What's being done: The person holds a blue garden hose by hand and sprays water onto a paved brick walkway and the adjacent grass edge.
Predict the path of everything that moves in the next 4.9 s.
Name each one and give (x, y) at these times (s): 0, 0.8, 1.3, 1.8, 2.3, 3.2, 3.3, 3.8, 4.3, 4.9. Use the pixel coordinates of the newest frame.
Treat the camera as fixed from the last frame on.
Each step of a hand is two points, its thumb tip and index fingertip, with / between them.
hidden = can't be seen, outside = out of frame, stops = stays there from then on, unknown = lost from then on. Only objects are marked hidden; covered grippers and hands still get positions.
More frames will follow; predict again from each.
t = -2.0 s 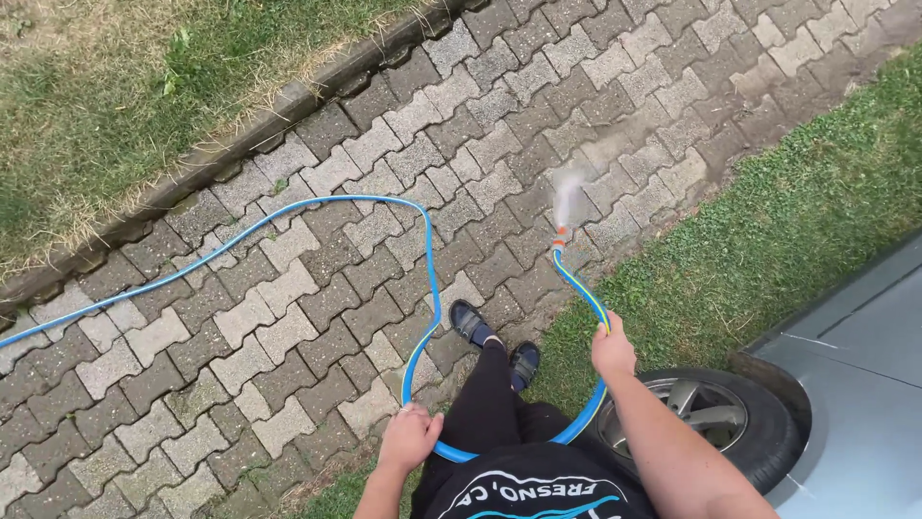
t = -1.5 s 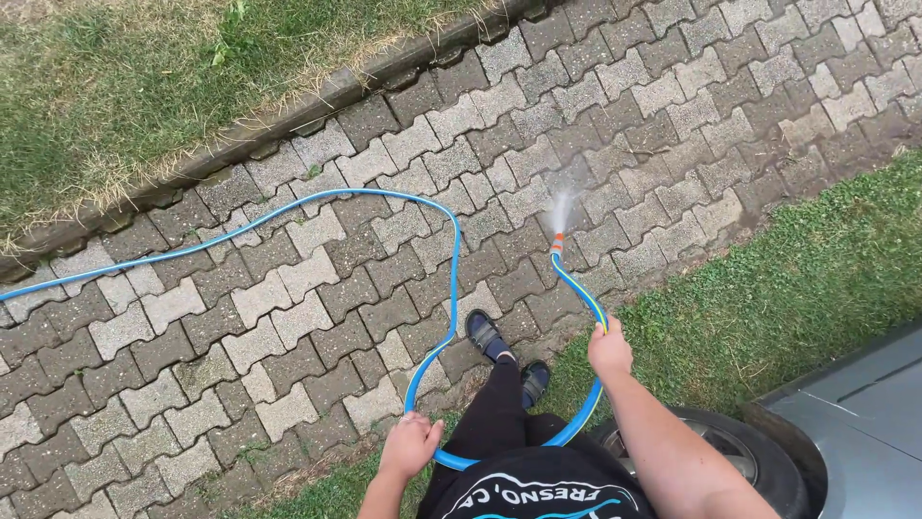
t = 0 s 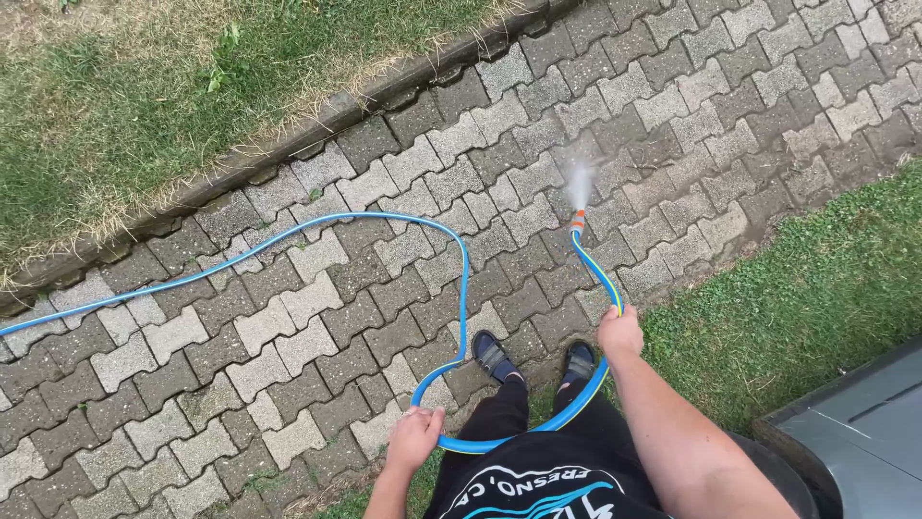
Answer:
blue garden hose with orange nozzle: (555, 424) (616, 419) (664, 414) (678, 415) (692, 411) (681, 419) (678, 420) (677, 417) (671, 406) (667, 393)
left hand: (443, 407)/(432, 442) (522, 400)/(519, 431) (572, 397)/(560, 432) (595, 393)/(581, 427) (611, 392)/(596, 424) (596, 407)/(586, 442) (594, 410)/(584, 444) (592, 413)/(589, 449) (589, 407)/(594, 444) (588, 399)/(592, 433)
right hand: (615, 308)/(620, 312) (677, 287)/(678, 291) (719, 287)/(716, 295) (737, 289)/(735, 296) (757, 284)/(751, 290) (722, 272)/(717, 274) (715, 273)/(711, 275) (699, 259)/(692, 264) (699, 248)/(692, 255) (706, 244)/(700, 250)

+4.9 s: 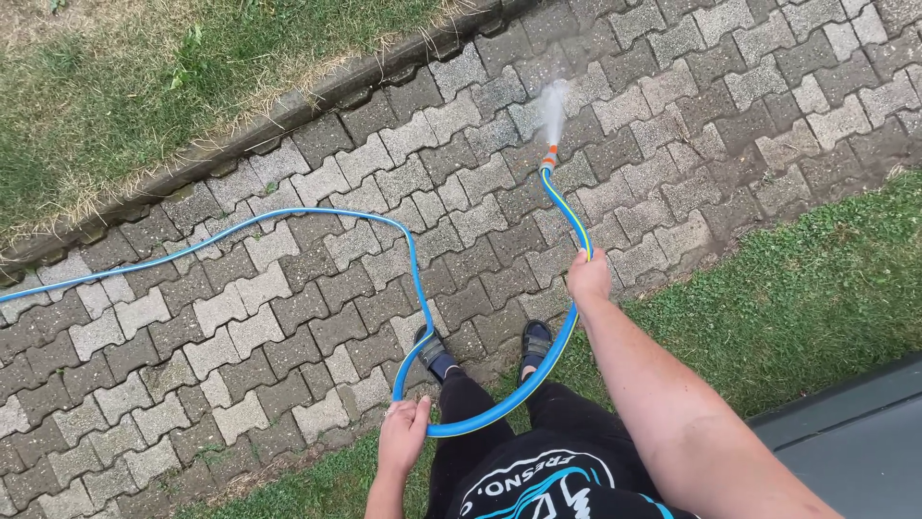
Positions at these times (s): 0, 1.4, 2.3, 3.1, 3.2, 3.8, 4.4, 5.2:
blue garden hose with orange nozzle: (514, 399) (528, 383) (507, 336) (481, 228) (477, 212) (474, 193) (506, 189) (590, 192)
left hand: (427, 398)/(428, 432) (438, 380)/(432, 415) (429, 329)/(416, 361) (424, 250)/(408, 270) (415, 239)/(406, 261) (413, 225)/(393, 246) (443, 216)/(427, 241) (532, 223)/(517, 247)
right hand: (585, 252)/(584, 257) (601, 241)/(599, 245) (584, 209)/(591, 209) (536, 138)/(536, 137) (525, 128)/(534, 114) (523, 101)/(537, 92) (559, 104)/(570, 97) (641, 107)/(645, 100)

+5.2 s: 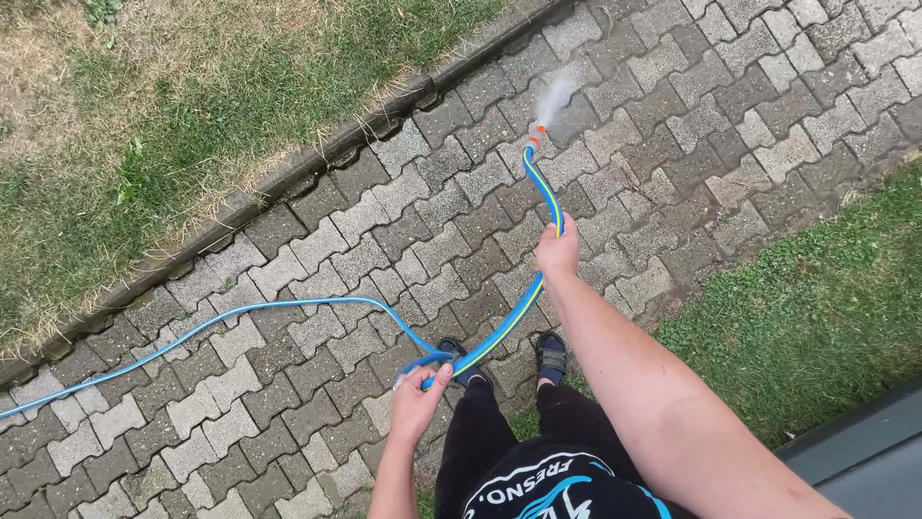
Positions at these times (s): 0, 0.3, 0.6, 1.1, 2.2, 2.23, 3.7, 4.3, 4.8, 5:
blue garden hose with orange nozzle: (509, 323) (528, 332) (538, 335) (549, 337) (544, 365) (543, 366) (537, 397) (514, 425) (529, 433) (539, 443)
left hand: (450, 369)/(439, 394) (469, 375)/(456, 400) (480, 381)/(470, 402) (491, 384)/(478, 407) (488, 409)/(472, 433) (489, 411)/(472, 435) (485, 473)/(479, 474) (473, 518)/outside outside outside
right hand: (553, 225)/(559, 213) (572, 231)/(581, 220) (582, 234)/(591, 221) (592, 231)/(600, 215) (585, 270)/(592, 258) (584, 271)/(592, 259) (584, 290)/(578, 278) (523, 301)/(523, 281) (540, 301)/(543, 284) (559, 313)/(563, 294)

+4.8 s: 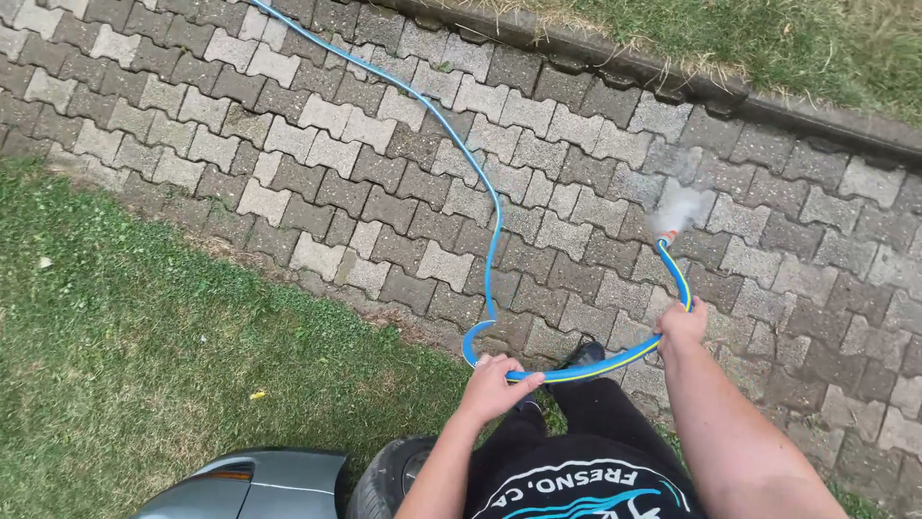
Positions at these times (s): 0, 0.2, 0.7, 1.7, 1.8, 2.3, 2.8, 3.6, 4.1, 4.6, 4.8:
blue garden hose with orange nozzle: (598, 368) (601, 380) (612, 392) (618, 415) (619, 415) (625, 426) (647, 439) (688, 476) (672, 482) (652, 485) (646, 493)
left hand: (543, 380)/(519, 384) (550, 386)/(526, 388) (562, 387)/(537, 388) (572, 408)/(544, 405) (572, 409)/(545, 407) (587, 422)/(557, 420) (636, 427)/(599, 429) (672, 459)/(630, 459) (660, 458)/(622, 452) (650, 459)/(613, 446) (641, 462)/(605, 447)
right hand: (683, 306)/(696, 299) (692, 327)/(707, 320) (707, 354)/(718, 348) (711, 384)/(725, 381) (712, 385)/(725, 381) (710, 403)/(724, 398) (723, 419)/(739, 411) (770, 454)/(778, 442) (757, 472)/(766, 461) (742, 489)/(753, 480) (740, 504)/(751, 496)

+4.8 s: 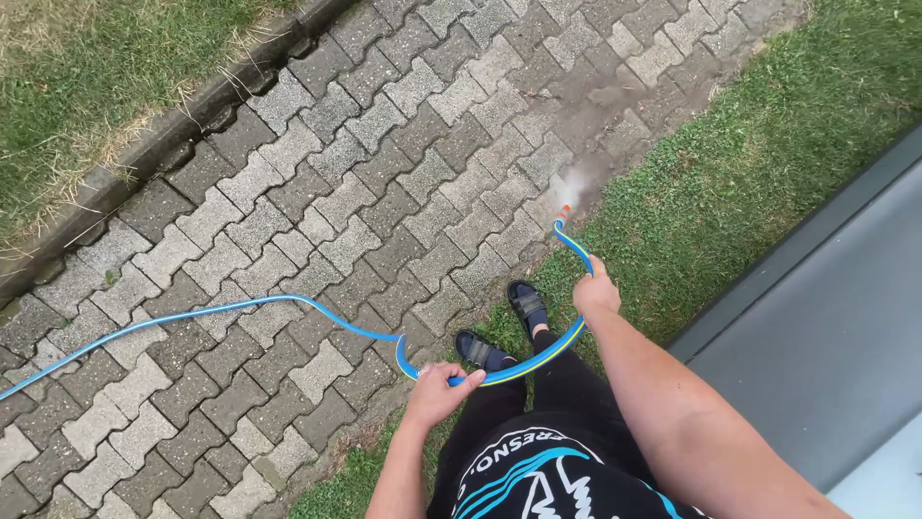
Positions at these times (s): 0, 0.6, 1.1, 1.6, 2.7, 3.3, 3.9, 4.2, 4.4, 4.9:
blue garden hose with orange nozzle: (533, 363) (540, 386) (546, 381) (551, 381) (559, 362) (552, 357) (545, 355) (537, 351) (534, 349) (529, 353)
left hand: (485, 374)/(465, 392) (488, 391)/(462, 405) (498, 384)/(474, 393) (505, 388)/(478, 393) (511, 368)/(485, 375) (503, 368)/(479, 378) (495, 370)/(472, 382) (487, 372)/(466, 386) (482, 373)/(462, 386) (477, 378)/(458, 392)
right hand: (591, 274)/(593, 256) (600, 303)/(602, 283) (613, 300)/(617, 281) (619, 300)/(625, 281) (629, 284)/(639, 265) (614, 271)/(621, 250) (599, 267)/(604, 246) (587, 257)/(591, 236) (584, 255)/(589, 235) (578, 259)/(584, 238)

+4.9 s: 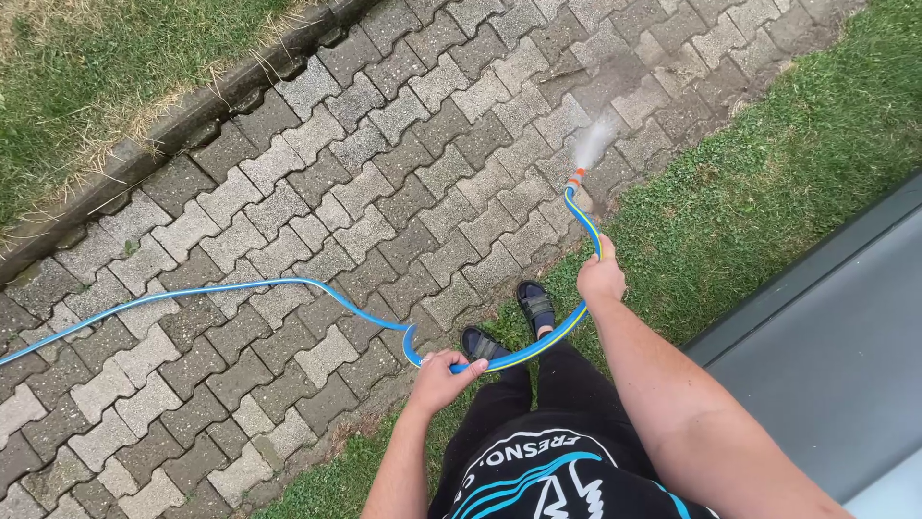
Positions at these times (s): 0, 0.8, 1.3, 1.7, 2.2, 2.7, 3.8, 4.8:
blue garden hose with orange nozzle: (540, 345) (526, 343) (518, 338) (515, 327) (509, 279) (520, 238) (526, 190) (450, 117)
left hand: (488, 363)/(467, 377) (474, 369)/(456, 384) (466, 365)/(450, 381) (463, 356)/(447, 373) (462, 315)/(448, 339) (477, 270)/(465, 295) (475, 218)/(456, 241) (394, 140)/(380, 164)
right hand: (595, 256)/(602, 236) (571, 244)/(575, 222) (562, 238)/(565, 215) (555, 227)/(558, 203) (532, 178)/(531, 155) (543, 138)/(542, 117) (554, 98)/(553, 81) (497, 31)/(502, 15)

